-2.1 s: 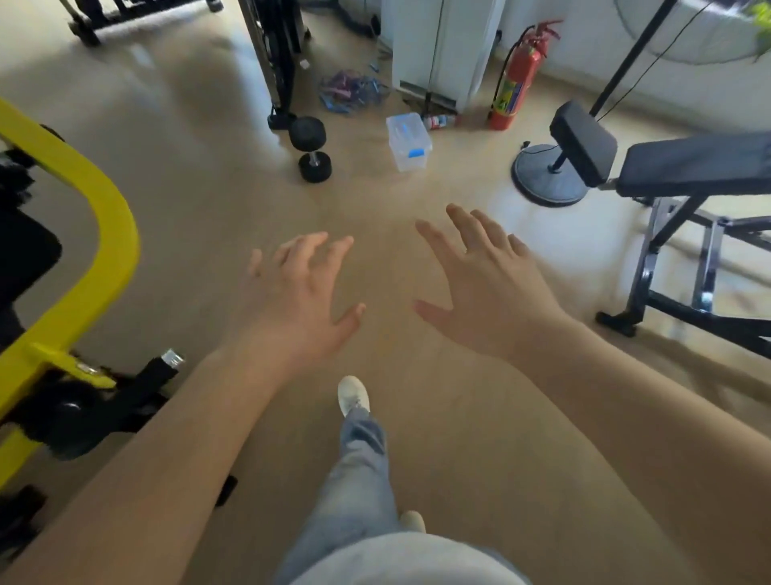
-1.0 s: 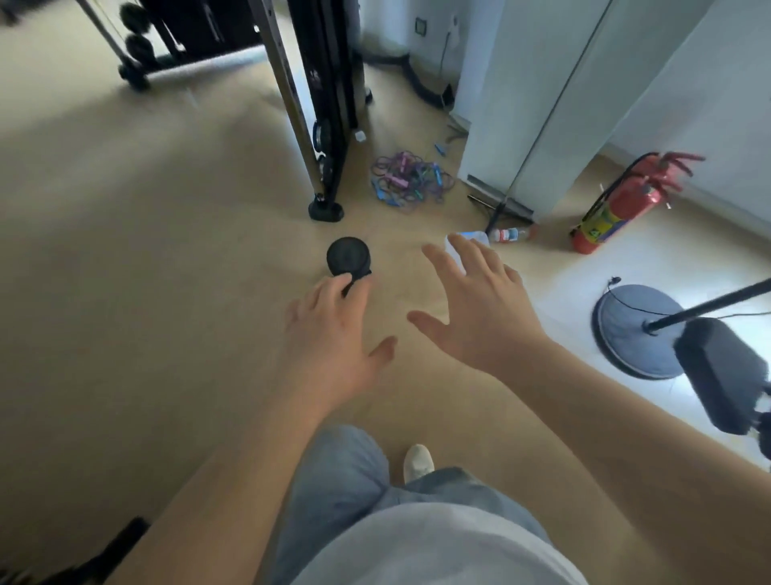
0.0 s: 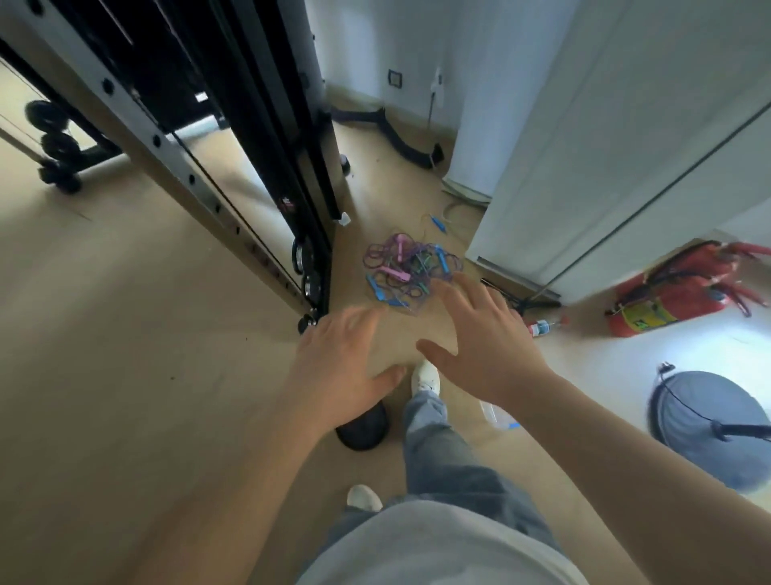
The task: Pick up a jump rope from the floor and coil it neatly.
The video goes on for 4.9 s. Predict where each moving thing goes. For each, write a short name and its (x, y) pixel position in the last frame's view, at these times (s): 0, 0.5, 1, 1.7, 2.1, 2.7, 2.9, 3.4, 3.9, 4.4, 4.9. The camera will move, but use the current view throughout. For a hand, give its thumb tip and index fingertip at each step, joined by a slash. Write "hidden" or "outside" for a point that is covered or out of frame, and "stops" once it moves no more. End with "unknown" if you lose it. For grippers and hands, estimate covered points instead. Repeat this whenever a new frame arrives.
teal jump rope with green handles: (420, 267) (420, 267) (420, 267) (420, 267) (420, 267) (424, 266) (421, 267) (417, 277) (426, 258) (432, 232) (430, 232)
left hand: (406, 361)/(382, 298) (443, 178)/(426, 130) (420, 121)/(413, 88) (408, 188)/(406, 175) (411, 247)/(412, 238) (414, 263)/(424, 257) (408, 265)/(413, 262) (408, 271)/(409, 271) (411, 271)/(410, 270) (424, 255)/(423, 235) (424, 250)/(420, 256)
right hand: (419, 340)/(435, 274) (460, 169)/(471, 127) (444, 127)/(463, 88) (421, 190)/(437, 177) (420, 248)/(432, 242) (420, 261)/(431, 257) (416, 257)/(423, 264) (412, 275)/(418, 281) (430, 248)/(431, 257) (433, 226)/(429, 224) (424, 222)/(421, 222)

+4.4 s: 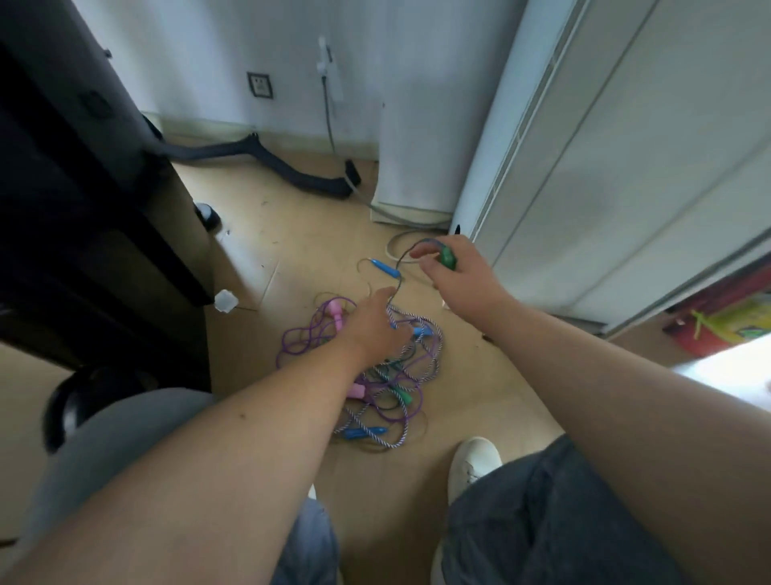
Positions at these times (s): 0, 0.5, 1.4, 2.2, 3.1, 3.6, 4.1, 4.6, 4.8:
teal jump rope with green handles: (416, 271) (454, 259) (423, 267) (394, 234) (422, 213) (400, 207) (431, 206) (401, 216) (388, 219)
left hand: (411, 327)/(391, 287) (437, 318)/(428, 337) (432, 179)/(453, 194) (374, 233)/(389, 242) (416, 227)/(419, 245) (390, 173)/(405, 163) (438, 265)/(443, 282) (390, 161)/(414, 165) (386, 164)/(403, 167)
right hand: (421, 255)/(411, 252) (434, 229)/(425, 230) (388, 335)/(401, 331) (431, 266)/(407, 255) (427, 211)/(408, 205) (400, 276)/(387, 287) (447, 178)/(428, 173) (426, 313)/(396, 307) (411, 279)/(405, 297)

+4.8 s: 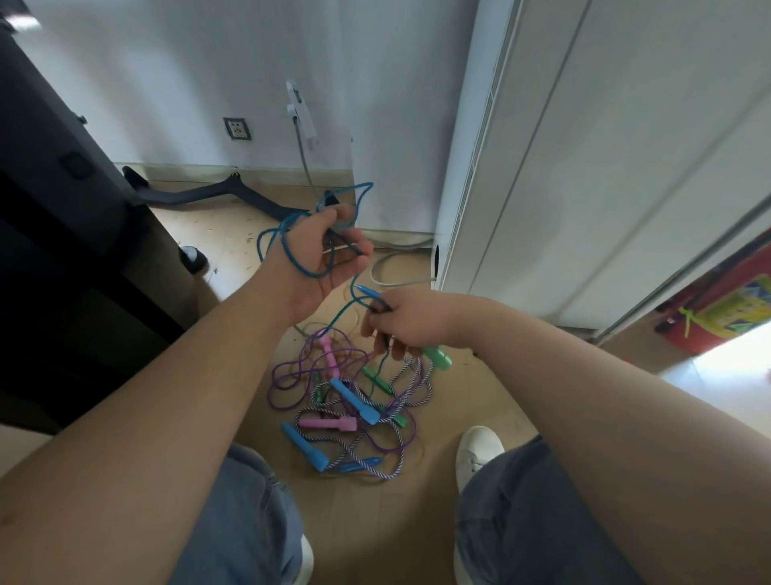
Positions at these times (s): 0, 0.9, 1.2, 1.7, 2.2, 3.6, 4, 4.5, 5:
teal jump rope with green handles: (343, 263) (391, 278) (394, 281) (403, 287) (390, 294) (405, 296) (399, 312) (398, 318) (394, 329)
left hand: (335, 211)/(351, 213) (333, 238)/(328, 285) (353, 269)/(360, 263) (383, 299)/(395, 314) (344, 230)/(361, 243) (399, 301)/(410, 300) (367, 254)/(378, 259) (334, 230)/(357, 258) (317, 234)/(320, 250)
right hand: (375, 317)/(371, 335) (406, 251)/(391, 265) (397, 255)/(383, 268) (401, 239)/(382, 248) (382, 279)/(372, 294) (405, 234)/(390, 247) (394, 307)/(375, 305) (367, 282)/(370, 303) (366, 318)/(369, 342)

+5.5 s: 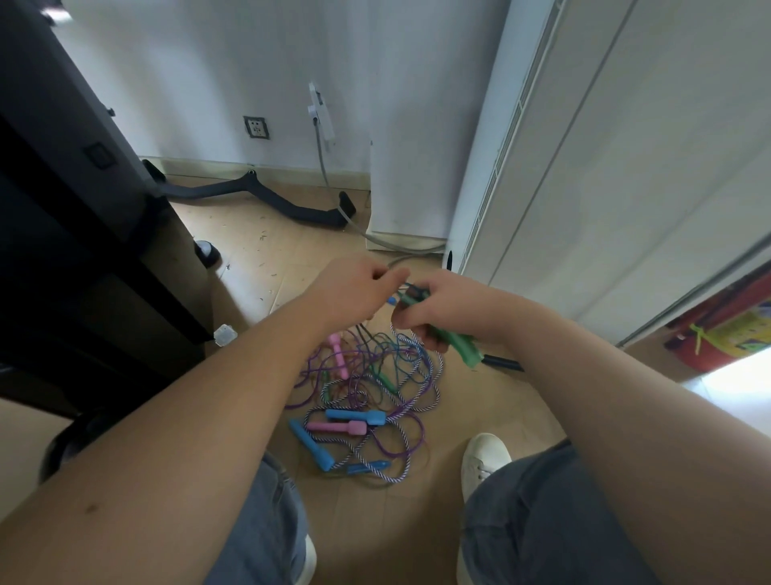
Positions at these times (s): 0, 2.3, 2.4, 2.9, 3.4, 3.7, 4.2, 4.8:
teal jump rope with green handles: (424, 323) (384, 279) (389, 279) (402, 337) (401, 271) (415, 284) (355, 336) (383, 348)
left hand: (405, 259)/(380, 298) (368, 288)/(380, 288) (371, 294)/(379, 302) (432, 297)/(383, 309) (384, 272)/(376, 315) (421, 321)/(392, 337) (355, 306)/(336, 336) (389, 327)/(361, 346)
right hand: (399, 325)/(406, 323) (392, 298)/(405, 311) (399, 297)/(411, 310) (429, 345)/(430, 354) (411, 281)/(407, 280) (436, 299)/(434, 300) (355, 356)/(366, 356) (393, 355)/(398, 352)

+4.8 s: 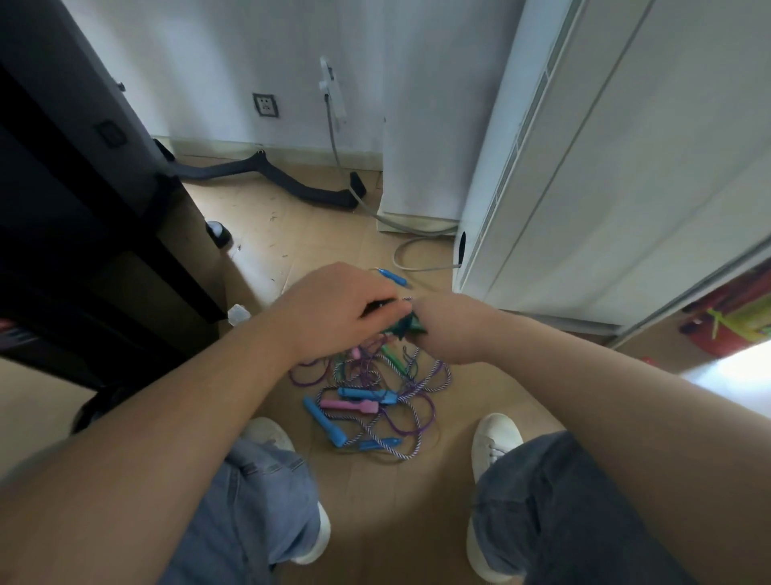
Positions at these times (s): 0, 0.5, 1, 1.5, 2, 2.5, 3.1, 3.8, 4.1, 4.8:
teal jump rope with green handles: (402, 323) (389, 279) (396, 321) (380, 294) (398, 312) (370, 305) (383, 338) (408, 257) (416, 272) (388, 270)
left hand: (411, 301)/(382, 320) (371, 288)/(360, 323) (410, 315)/(377, 337) (360, 292)/(344, 321) (421, 331)/(383, 349) (347, 295)/(330, 321) (413, 290)/(368, 324) (388, 293)/(380, 318) (409, 330)/(385, 355) (351, 262)/(343, 302)
right hand: (411, 331)/(415, 329) (385, 298)/(391, 303) (415, 335)/(420, 340) (385, 314)/(401, 322) (410, 327)/(420, 336) (376, 326)/(393, 328) (404, 348)/(418, 355) (402, 294)/(402, 290) (418, 304)/(430, 304) (397, 292)/(404, 301)

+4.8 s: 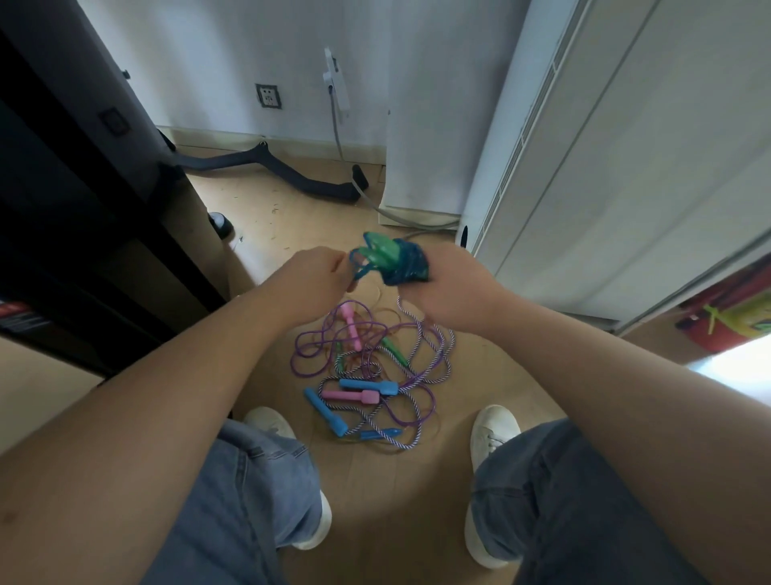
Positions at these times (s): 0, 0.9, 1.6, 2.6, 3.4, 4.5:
teal jump rope with green handles: (395, 259) (380, 290) (392, 269) (406, 283) (401, 285) (395, 280)
left hand: (358, 251)/(350, 290) (380, 270)/(364, 288) (383, 262)/(398, 283) (393, 281)/(400, 258) (387, 269)/(393, 257) (381, 257)/(389, 245)
right hand: (404, 281)/(411, 289) (382, 310)/(388, 312) (426, 280)/(417, 263) (400, 247)/(395, 259) (406, 260)/(394, 258) (405, 261)/(388, 251)

